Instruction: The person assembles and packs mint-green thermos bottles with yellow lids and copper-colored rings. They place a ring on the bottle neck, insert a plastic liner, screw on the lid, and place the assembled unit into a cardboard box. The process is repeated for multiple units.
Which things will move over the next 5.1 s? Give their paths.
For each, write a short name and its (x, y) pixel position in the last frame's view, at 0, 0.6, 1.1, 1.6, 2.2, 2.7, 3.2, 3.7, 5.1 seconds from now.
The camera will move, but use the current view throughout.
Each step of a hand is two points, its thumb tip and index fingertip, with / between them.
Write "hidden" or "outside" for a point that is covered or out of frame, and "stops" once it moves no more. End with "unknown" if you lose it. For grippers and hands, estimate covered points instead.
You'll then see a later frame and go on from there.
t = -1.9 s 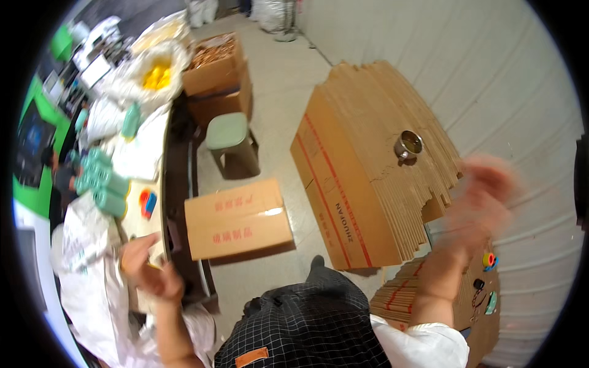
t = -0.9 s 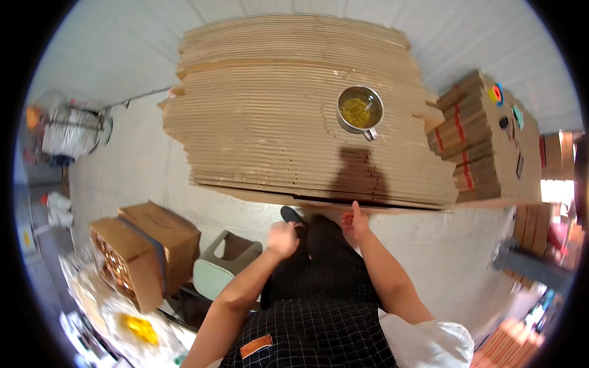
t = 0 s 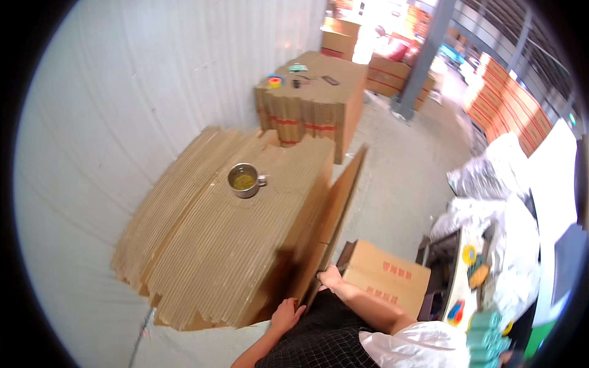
large ZHUOFAN cardboard box: (327, 235) (380, 218) (428, 243) (450, 259) (437, 263) (407, 256) (412, 271) (420, 271) (426, 266)
red and blue tape dispenser: (456, 313) (456, 313) (456, 313) (456, 313) (456, 313) (456, 313) (456, 313) (456, 313) (469, 280)
left hand: (304, 306)/(295, 300) (320, 191)/(317, 178) (391, 178)/(394, 165) (433, 234)/(437, 230) (399, 257)/(403, 255) (449, 197)/(462, 183) (419, 251)/(423, 240) (424, 265)/(435, 258) (426, 271)/(437, 262)
right hand: (316, 272)/(315, 263) (439, 254)/(440, 248) (487, 272)/(490, 267) (448, 319)/(462, 325) (453, 331)/(463, 330) (392, 290)/(404, 285) (393, 296)/(403, 291) (487, 253)/(496, 247) (475, 289)/(469, 292)

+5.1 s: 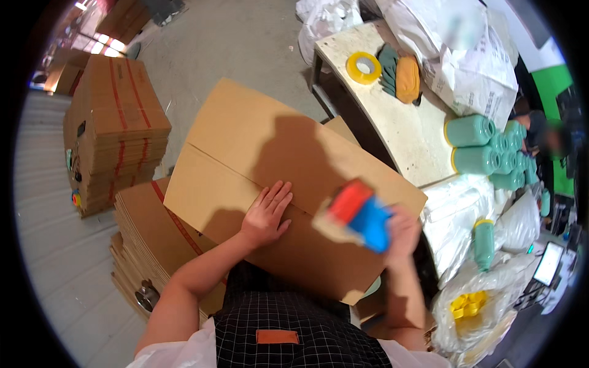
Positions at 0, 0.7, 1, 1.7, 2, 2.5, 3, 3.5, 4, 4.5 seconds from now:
large ZHUOFAN cardboard box: (293, 191) (268, 184) (268, 184) (296, 204) (301, 207) (298, 215) (298, 222) (210, 193) (280, 174) (321, 188)
red and blue tape dispenser: (359, 215) (302, 209) (235, 169) (267, 208) (413, 271) (423, 165) (420, 158) stops
left hand: (287, 222)/(290, 196) (280, 185)/(284, 192) (175, 134)/(178, 139) (199, 122)/(190, 124) (198, 117)/(187, 122) (184, 139)/(172, 144) (179, 171)/(174, 170) (110, 254)/(117, 241) (186, 236)/(198, 231) (229, 230)/(212, 217)
right hand: (392, 210)/(384, 214) (319, 215)/(326, 210) (249, 171)/(258, 153) (269, 234)/(267, 197) (409, 287)/(413, 262) (413, 179)/(423, 164) (393, 246)/(394, 241) (381, 270)/(380, 249) (372, 259)/(371, 252) (380, 268)/(380, 267)

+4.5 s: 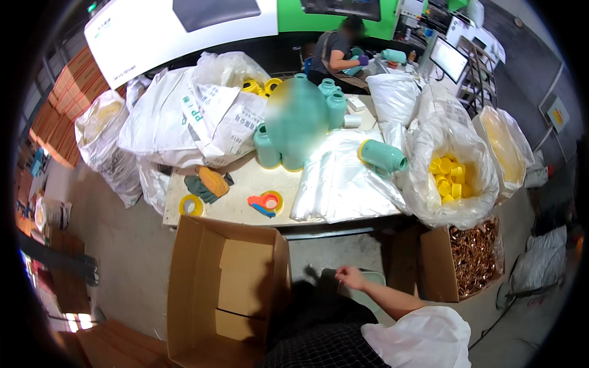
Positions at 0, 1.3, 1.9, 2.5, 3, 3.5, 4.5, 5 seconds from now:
large ZHUOFAN cardboard box: (228, 293) (248, 256) (234, 240) (236, 239) (236, 242) (235, 241) (241, 242) (246, 242)
left hand: (228, 358)/(215, 361) (303, 273)/(292, 274) (274, 237)/(265, 238) (274, 233)/(266, 238) (274, 239)/(269, 245) (275, 243)/(271, 252) (277, 235)/(274, 246) (280, 235)/(275, 247)
right hand: (335, 276)/(336, 275) (379, 182)/(379, 179) (368, 211)/(369, 209) (369, 200)/(369, 199) stops

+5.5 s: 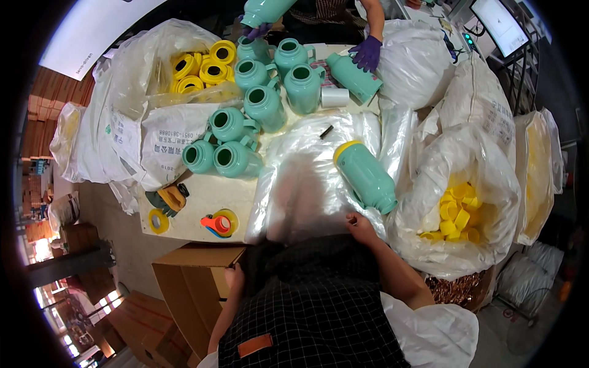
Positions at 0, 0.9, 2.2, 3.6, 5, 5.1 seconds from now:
mint-green thermos with yellow base: (365, 177) (365, 177) (365, 173) (373, 117) stops
clear plastic bag: hidden hidden hidden (317, 187) (349, 176) (340, 163)
left hand: (238, 264)/(233, 267) (240, 262)/(238, 268) (238, 260)/(237, 267) (310, 238)/(309, 233) (336, 227)/(336, 225) (336, 215)/(337, 214)
right hand: (347, 225)/(348, 217) (340, 223)/(343, 217) (384, 194)/(380, 197) (371, 267)/(370, 265) (376, 177)/(367, 172) (374, 162)/(364, 158)

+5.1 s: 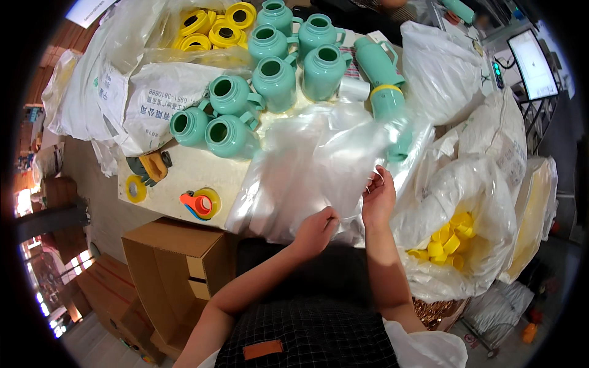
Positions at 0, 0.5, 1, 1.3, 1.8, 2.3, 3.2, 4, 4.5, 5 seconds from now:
clear plastic bag: (350, 166) (320, 147) (337, 142) (337, 150) (339, 156) (325, 172) (177, 190) (180, 190) (187, 179) (156, 184)
small dark metal rod: (337, 125) (337, 125) (337, 125) (332, 130) (323, 139) hidden hidden hidden hidden hidden
left hand: (334, 222)/(335, 221) (331, 192)/(332, 190) (334, 133)/(334, 125) (332, 132)/(330, 125) (327, 137)/(331, 138) (284, 182)/(304, 177) (152, 183)/(183, 184) (158, 199)/(156, 192) (170, 196)/(168, 187) (136, 185)/(135, 184)
right hand: (388, 173)/(376, 166) (338, 155)/(332, 154) (347, 139)/(355, 135) (345, 179)/(356, 166) (348, 201)/(354, 191) (335, 196)/(323, 192) (177, 174)/(169, 180) (189, 171)/(187, 174) (191, 169)/(191, 170) (189, 176)/(190, 182)

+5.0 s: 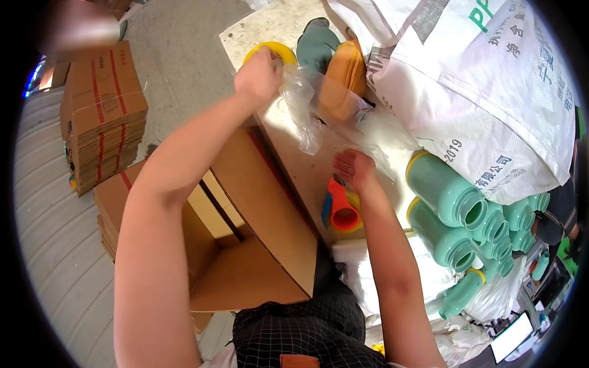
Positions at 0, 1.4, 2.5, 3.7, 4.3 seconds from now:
red and blue tape dispenser: (341, 207) (341, 207) (341, 207) (327, 198) (338, 223)
clear plastic bag: (313, 110) (333, 156) (313, 150) (320, 146) (267, 48)
left hand: (281, 71)/(278, 65) (292, 123)/(290, 116) (294, 116)/(300, 106) (299, 104)/(305, 95) (218, 38)/(222, 32)
right hand: (351, 149)/(342, 152) (333, 296)/(335, 291) (338, 277)/(338, 272) (307, 204)/(310, 190) (322, 230)/(322, 218)

